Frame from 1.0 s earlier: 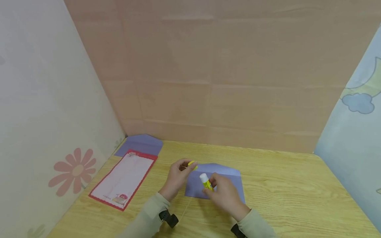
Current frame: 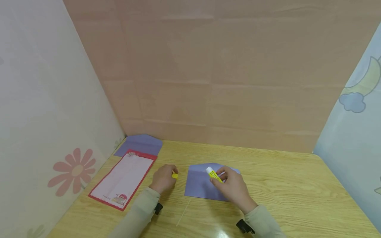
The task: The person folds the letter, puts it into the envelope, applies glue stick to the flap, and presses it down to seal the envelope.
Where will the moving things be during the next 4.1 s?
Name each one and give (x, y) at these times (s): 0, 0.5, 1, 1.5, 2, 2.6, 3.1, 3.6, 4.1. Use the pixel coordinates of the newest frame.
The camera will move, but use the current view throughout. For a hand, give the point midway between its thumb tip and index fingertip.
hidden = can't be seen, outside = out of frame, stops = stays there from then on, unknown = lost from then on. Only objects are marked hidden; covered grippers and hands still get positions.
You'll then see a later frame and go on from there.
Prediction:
yellow glue stick: (215, 176) (218, 176) (216, 170) (202, 168) (196, 167) (200, 170) (211, 172) (221, 173) (231, 173)
purple envelope: (208, 184) (208, 184) (213, 186) (213, 190) (231, 182) (234, 181) (218, 186) stops
left hand: (178, 179) (190, 187) (205, 207) stops
right hand: (216, 180) (221, 180) (217, 175) (203, 172) (196, 172) (200, 174) (212, 177) (223, 178) (233, 178)

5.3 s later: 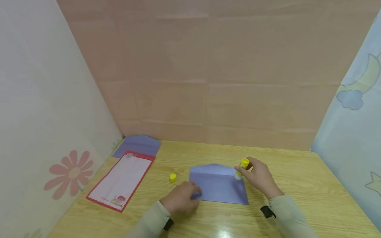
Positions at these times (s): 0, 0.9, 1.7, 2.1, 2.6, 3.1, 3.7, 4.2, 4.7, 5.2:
yellow glue stick: (242, 167) (239, 169) (228, 173) (220, 177) (216, 180) (217, 181) stops
yellow glue stick cap: (173, 177) (173, 177) (185, 174) (196, 175) (201, 176) (202, 177) stops
left hand: (202, 202) (176, 180) (186, 177) (198, 178) (202, 179) stops
right hand: (243, 169) (245, 175) (234, 179) (222, 180) (218, 183) (218, 185) (219, 188) (217, 188) stops

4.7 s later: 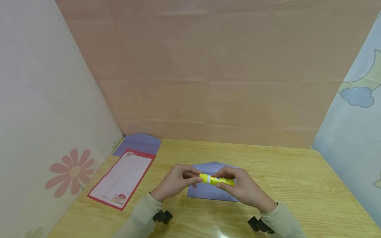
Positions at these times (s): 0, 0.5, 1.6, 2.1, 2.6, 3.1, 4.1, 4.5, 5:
yellow glue stick: (220, 180) (220, 181) (218, 182) (218, 182) (217, 182) (215, 184) (247, 170) (254, 168) (256, 168)
yellow glue stick cap: (204, 178) (203, 177) (204, 179) (204, 179) (204, 180) (205, 181) (248, 162) (255, 161) (257, 161)
right hand: (217, 184) (216, 184) (216, 186) (215, 185) (215, 186) (215, 187) (251, 171) (258, 170) (260, 170)

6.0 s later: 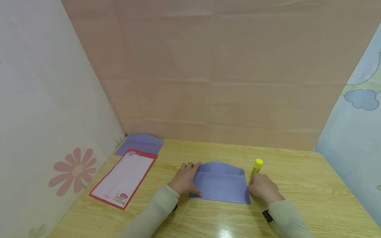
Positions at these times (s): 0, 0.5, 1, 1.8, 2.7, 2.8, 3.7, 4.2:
left hand: (204, 181) (205, 185) (204, 190) (214, 193) (218, 194) (217, 194) (206, 192) (214, 196)
right hand: (257, 191) (250, 182) (246, 186) (224, 191) (226, 191) (226, 191) (238, 190) (221, 194)

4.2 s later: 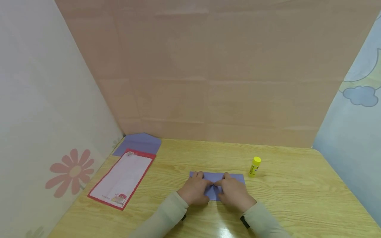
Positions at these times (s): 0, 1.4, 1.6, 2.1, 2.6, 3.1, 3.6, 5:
purple envelope: (215, 186) (212, 167) (212, 165) (212, 163) (213, 162) (216, 163) stops
red-bordered letter paper: (123, 179) (123, 179) (123, 179) (123, 179) (123, 179) (123, 179) (127, 177) (132, 180)
left hand: (213, 195) (206, 198) (205, 198) (201, 198) (188, 186) (150, 176) (119, 173) (123, 178)
right hand: (220, 193) (217, 170) (217, 169) (217, 166) (220, 167) (229, 178) (234, 183) (234, 188)

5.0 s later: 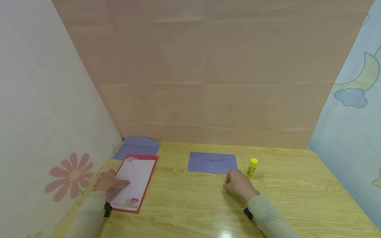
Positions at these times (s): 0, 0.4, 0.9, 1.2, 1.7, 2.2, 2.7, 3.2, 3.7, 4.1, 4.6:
red-bordered letter paper: (131, 182) (139, 181) (154, 179) (163, 178) (184, 174) (199, 172) (204, 172) (206, 171) (207, 186) (207, 189) (212, 189)
left hand: (121, 181) (122, 176) (137, 177) (147, 174) (166, 171) (180, 171) (184, 170) (186, 170) (185, 172) (186, 171) (197, 175)
right hand: (232, 189) (234, 190) (234, 191) (233, 191) (232, 190) (231, 187) (230, 175) (228, 172) (228, 170) (228, 171) (223, 175)

